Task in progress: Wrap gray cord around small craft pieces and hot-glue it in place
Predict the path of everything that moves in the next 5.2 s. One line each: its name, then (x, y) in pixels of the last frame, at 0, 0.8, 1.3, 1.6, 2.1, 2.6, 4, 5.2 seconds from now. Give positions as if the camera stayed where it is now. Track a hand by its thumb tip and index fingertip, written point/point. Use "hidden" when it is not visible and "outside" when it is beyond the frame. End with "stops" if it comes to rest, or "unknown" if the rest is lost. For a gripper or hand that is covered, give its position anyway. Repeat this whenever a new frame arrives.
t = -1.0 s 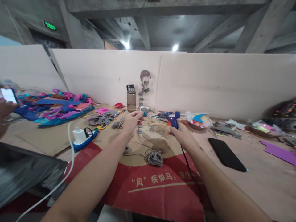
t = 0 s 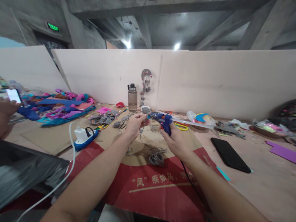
blue hot glue gun: (164, 120) (164, 120) (175, 126) (185, 139) stops
small teal craft piece with gray cord: (148, 117) (147, 116) (148, 115) (151, 117) (158, 123) (158, 124) (159, 131) (153, 121)
left hand: (149, 115)/(146, 117) (149, 115)/(146, 117) (148, 114)/(146, 114) (150, 118)/(150, 118) (156, 123)/(157, 123) (157, 123)/(156, 124) (160, 131)/(160, 131) (152, 119)/(151, 120)
right hand: (161, 129)/(160, 124) (161, 129)/(160, 123) (175, 132)/(177, 134) (177, 126)/(180, 128) (159, 123)/(163, 122) (161, 124)/(162, 127) (161, 130)/(160, 132) (161, 127)/(161, 132)

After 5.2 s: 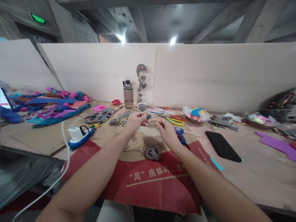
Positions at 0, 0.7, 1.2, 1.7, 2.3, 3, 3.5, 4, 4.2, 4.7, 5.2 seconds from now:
blue hot glue gun: (179, 133) (179, 133) (176, 123) (173, 116) (163, 118) (162, 119) (162, 119) (161, 119) (164, 118) (176, 125) (181, 131)
small teal craft piece with gray cord: (148, 117) (125, 102) (134, 106) (142, 114) (145, 116) (146, 116) (147, 117) (147, 116) (145, 114) (147, 113) (149, 117)
left hand: (148, 115)/(147, 116) (125, 101)/(125, 102) (134, 105)/(134, 105) (142, 112)/(141, 114) (145, 114)/(144, 116) (147, 115)/(146, 116) (147, 114)/(146, 116) (147, 114)/(145, 116) (145, 113)/(143, 114) (146, 113)/(145, 114) (147, 116)/(148, 116)
right hand: (156, 123)/(157, 127) (168, 138)/(167, 144) unknown

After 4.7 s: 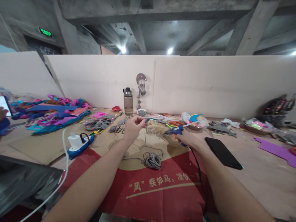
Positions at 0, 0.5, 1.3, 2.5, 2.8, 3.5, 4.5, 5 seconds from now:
blue hot glue gun: (176, 131) (180, 138) (180, 138) (180, 138) (180, 138) (180, 138) (169, 122) (164, 115)
small teal craft piece with gray cord: (147, 120) (149, 124) (151, 125) (152, 130) (151, 128) (130, 114) (136, 114) (138, 118)
left hand: (146, 120)/(145, 121) (147, 124)/(148, 123) (151, 124)/(150, 125) (151, 130)/(153, 131) (150, 128)/(150, 129) (129, 115)/(130, 115) (136, 115)/(136, 115) (139, 117)/(138, 119)
right hand: (177, 136)/(180, 137) (149, 125)/(155, 123) (153, 124)/(154, 124) (154, 129)/(153, 131) (153, 128)/(152, 129) (153, 125)/(154, 129) unknown

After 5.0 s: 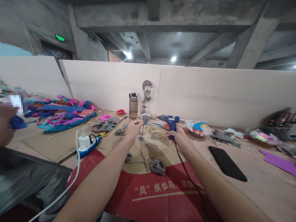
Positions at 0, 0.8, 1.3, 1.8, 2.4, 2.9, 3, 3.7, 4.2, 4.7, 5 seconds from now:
blue hot glue gun: (171, 121) (164, 129) (163, 130) (165, 129) (163, 130) (163, 130) (163, 130) (172, 129) (178, 137) (184, 145) (184, 145)
small teal craft piece with gray cord: (144, 123) (148, 124) (148, 125) (149, 125) (148, 125) (148, 125) (149, 125) (146, 122) (153, 127) (157, 132) (157, 134)
left hand: (145, 122)/(144, 124) (149, 124)/(147, 126) (149, 124)/(147, 126) (150, 125)/(148, 127) (150, 124)/(147, 127) (150, 124)/(147, 127) (150, 124)/(147, 127) (147, 122)/(144, 124) (151, 127)/(151, 127) (156, 132)/(156, 133) (157, 133)/(157, 135)
right hand: (168, 133)/(169, 127) (162, 137)/(161, 132) (162, 138)/(160, 132) (162, 137)/(161, 131) (162, 138)/(160, 132) (162, 138)/(160, 132) (162, 138)/(160, 132) (172, 137)/(172, 137) (168, 134)/(171, 134) (160, 132)/(161, 133) (161, 133)/(160, 133)

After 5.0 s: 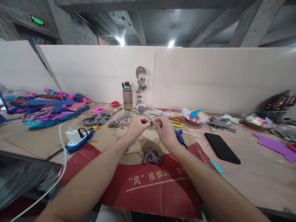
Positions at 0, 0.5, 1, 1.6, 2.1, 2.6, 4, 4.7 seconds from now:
blue hot glue gun: (179, 133) (179, 133) (179, 133) (179, 133) (179, 133) (179, 133) hidden (161, 119)
small teal craft piece with gray cord: (151, 124) (153, 126) (153, 129) (152, 128) (151, 125) (151, 123) (142, 113) (143, 115)
left hand: (151, 123)/(151, 125) (152, 126)/(152, 127) (154, 130)/(153, 131) (150, 128)/(151, 130) (151, 123)/(150, 126) (152, 122)/(150, 124) (142, 112)/(140, 115) (143, 115)/(142, 117)
right hand: (155, 123)/(154, 122) (155, 124)/(153, 125) (155, 127)/(154, 128) (156, 126)/(153, 127) (155, 127)/(155, 128) (155, 126)/(156, 128) unknown

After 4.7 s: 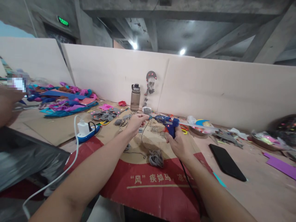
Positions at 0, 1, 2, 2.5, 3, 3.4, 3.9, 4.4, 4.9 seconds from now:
blue hot glue gun: (168, 123) (168, 124) (179, 136) (184, 141) stops
small teal craft piece with gray cord: (150, 117) (152, 119) (151, 116) (153, 121) (155, 119) (156, 120) (157, 122) (160, 125) (157, 127)
left hand: (150, 117)/(149, 119) (152, 118)/(150, 121) (150, 116)/(150, 118) (152, 120)/(153, 120) (155, 119)/(154, 120) (156, 120)/(154, 120) (158, 121)/(155, 122) (157, 123)/(158, 123) (158, 127)/(157, 128)

